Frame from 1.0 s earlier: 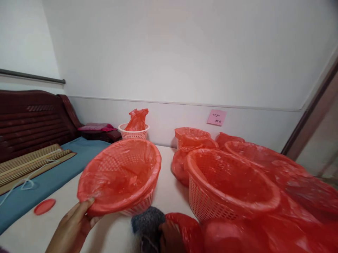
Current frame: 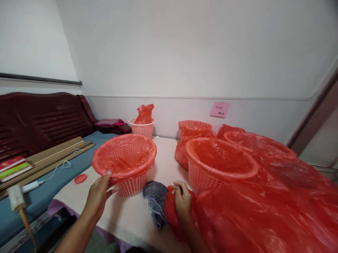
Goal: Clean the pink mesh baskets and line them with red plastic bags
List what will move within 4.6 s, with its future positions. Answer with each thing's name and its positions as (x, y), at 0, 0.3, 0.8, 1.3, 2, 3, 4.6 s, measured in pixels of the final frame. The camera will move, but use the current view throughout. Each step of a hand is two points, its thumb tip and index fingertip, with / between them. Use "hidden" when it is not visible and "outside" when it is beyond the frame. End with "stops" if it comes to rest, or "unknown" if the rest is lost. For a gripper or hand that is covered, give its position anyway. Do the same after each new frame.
gray cleaning cloth: (155, 201) (155, 201) (155, 202) (157, 203) (145, 221) (144, 221) (144, 231)
left hand: (112, 172)/(114, 174) (114, 168)/(116, 171) (152, 215)/(148, 224) (158, 213)/(155, 209) (137, 211)/(138, 217) (133, 204)/(136, 205) unknown
right hand: (176, 187)/(173, 186) (160, 198)/(157, 195) (164, 204)/(160, 202) (169, 206)/(165, 204) (162, 204)/(162, 206) (150, 192)/(148, 193) (168, 208)/(168, 205)

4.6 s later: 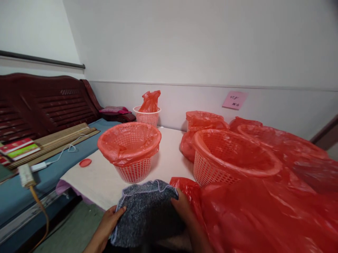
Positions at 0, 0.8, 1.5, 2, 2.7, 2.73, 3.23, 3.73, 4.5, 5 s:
gray cleaning cloth: (146, 213) (151, 207) (154, 212) (153, 211) (155, 208) (156, 208) (147, 205) (150, 203) (147, 203) (164, 197)
right hand: (172, 197)/(171, 194) (177, 194)/(177, 193) (183, 191)/(181, 195) (182, 197)/(180, 189) (180, 190)/(174, 187) (179, 189)/(174, 185) (166, 177)/(167, 176) (161, 207)/(158, 199) (149, 218)/(147, 210) (179, 195)/(174, 192)

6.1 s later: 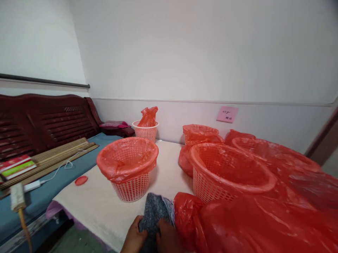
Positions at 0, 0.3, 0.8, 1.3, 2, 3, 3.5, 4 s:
red plastic liner bag: (128, 158) (128, 158) (128, 158) (128, 158) (127, 156) (128, 156) (129, 154) (130, 152)
gray cleaning cloth: (156, 216) (155, 220) (156, 219) (153, 223) (150, 233) stops
small folded red plastic bag: (187, 212) (187, 212) (187, 212) (187, 212) (187, 212) (184, 209) (178, 201) (175, 194)
left hand: (145, 233)/(148, 221) (142, 238)/(149, 227) (144, 215)/(142, 214) (127, 201)/(128, 205) (117, 169)/(117, 169) (114, 165)/(109, 167) unknown
right hand: (163, 234)/(156, 227) (162, 226)/(153, 219) (162, 230)/(154, 222) (162, 231)/(154, 223) (155, 233)/(151, 223) (176, 210)/(172, 199) (173, 204)/(169, 195) (169, 195)/(165, 190)

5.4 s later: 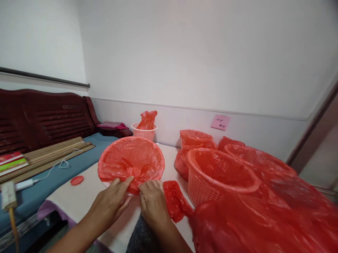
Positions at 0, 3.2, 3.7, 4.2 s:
pink mesh basket: (132, 167) (123, 170) stops
red plastic liner bag: (132, 163) (164, 206) (165, 201) (167, 196)
left hand: (128, 195)/(134, 177) (148, 222)/(145, 215) unknown
right hand: (143, 192)/(139, 195) (182, 208)/(182, 198) unknown

